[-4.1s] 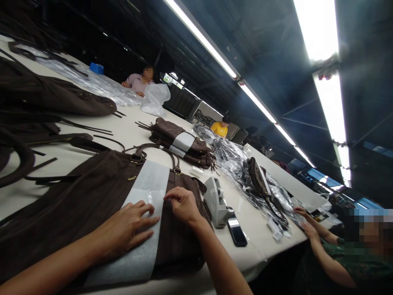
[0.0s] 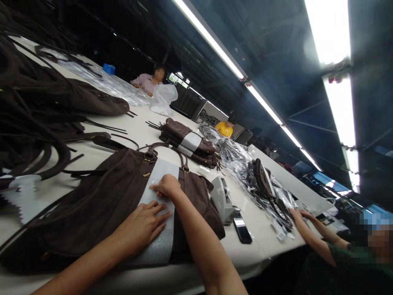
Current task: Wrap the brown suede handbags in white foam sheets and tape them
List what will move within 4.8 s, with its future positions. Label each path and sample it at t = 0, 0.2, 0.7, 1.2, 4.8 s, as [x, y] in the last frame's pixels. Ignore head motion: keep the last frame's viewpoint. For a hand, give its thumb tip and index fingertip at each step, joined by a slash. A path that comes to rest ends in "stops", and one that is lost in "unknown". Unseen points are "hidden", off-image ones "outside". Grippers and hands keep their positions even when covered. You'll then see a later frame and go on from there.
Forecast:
brown suede handbag: [126, 209] [126, 209] [126, 209] [149, 195] [125, 199]
white foam sheet: [157, 213] [157, 212] [160, 203] [158, 196] [144, 204]
left hand: [164, 223]/[173, 216] [164, 223]/[173, 216] [163, 221]/[165, 220] [158, 220]/[167, 213] [115, 224]/[114, 219]
right hand: [150, 189]/[158, 193] [149, 195]/[158, 193] [155, 197]/[151, 188] [214, 217]/[215, 205] [197, 229]/[201, 215]

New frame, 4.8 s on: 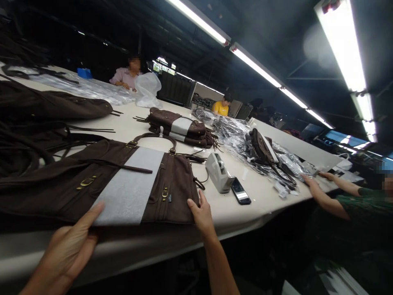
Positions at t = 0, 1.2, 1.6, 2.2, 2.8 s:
brown suede handbag: [114, 184] [131, 182] [177, 146] [182, 111] [188, 118]
white foam sheet: [130, 185] [135, 182] [153, 141] [184, 111] [183, 117]
right hand: [189, 199]/[195, 188] [186, 191]/[187, 179] [218, 118]/[214, 105] [213, 109]/[214, 109] [172, 155]/[167, 152]

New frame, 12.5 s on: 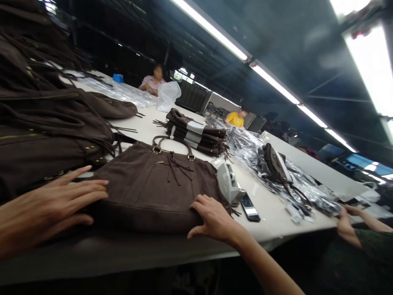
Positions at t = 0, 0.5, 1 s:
brown suede handbag: [157, 188] [153, 175] [160, 175]
right hand: [186, 243]/[190, 212] [197, 188]/[202, 183] [188, 186]/[194, 184]

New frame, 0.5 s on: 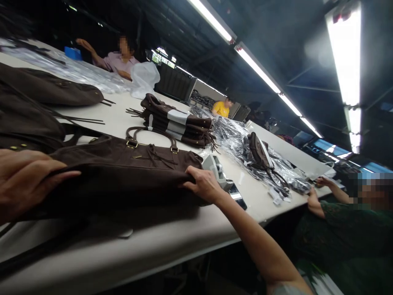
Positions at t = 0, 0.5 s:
brown suede handbag: [123, 176] [135, 175]
right hand: [181, 186]/[187, 180] [172, 184]/[178, 181]

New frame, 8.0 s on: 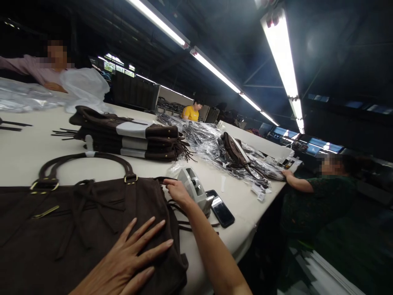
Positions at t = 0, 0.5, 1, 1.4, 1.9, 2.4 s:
brown suede handbag: [92, 234] [87, 246] [75, 251] [58, 268] [17, 292] outside
right hand: [166, 190]/[158, 183] [177, 197]/[171, 199] [88, 222]/[74, 219] [181, 180]/[188, 157] [182, 254]/[179, 238] [175, 268]/[167, 245]

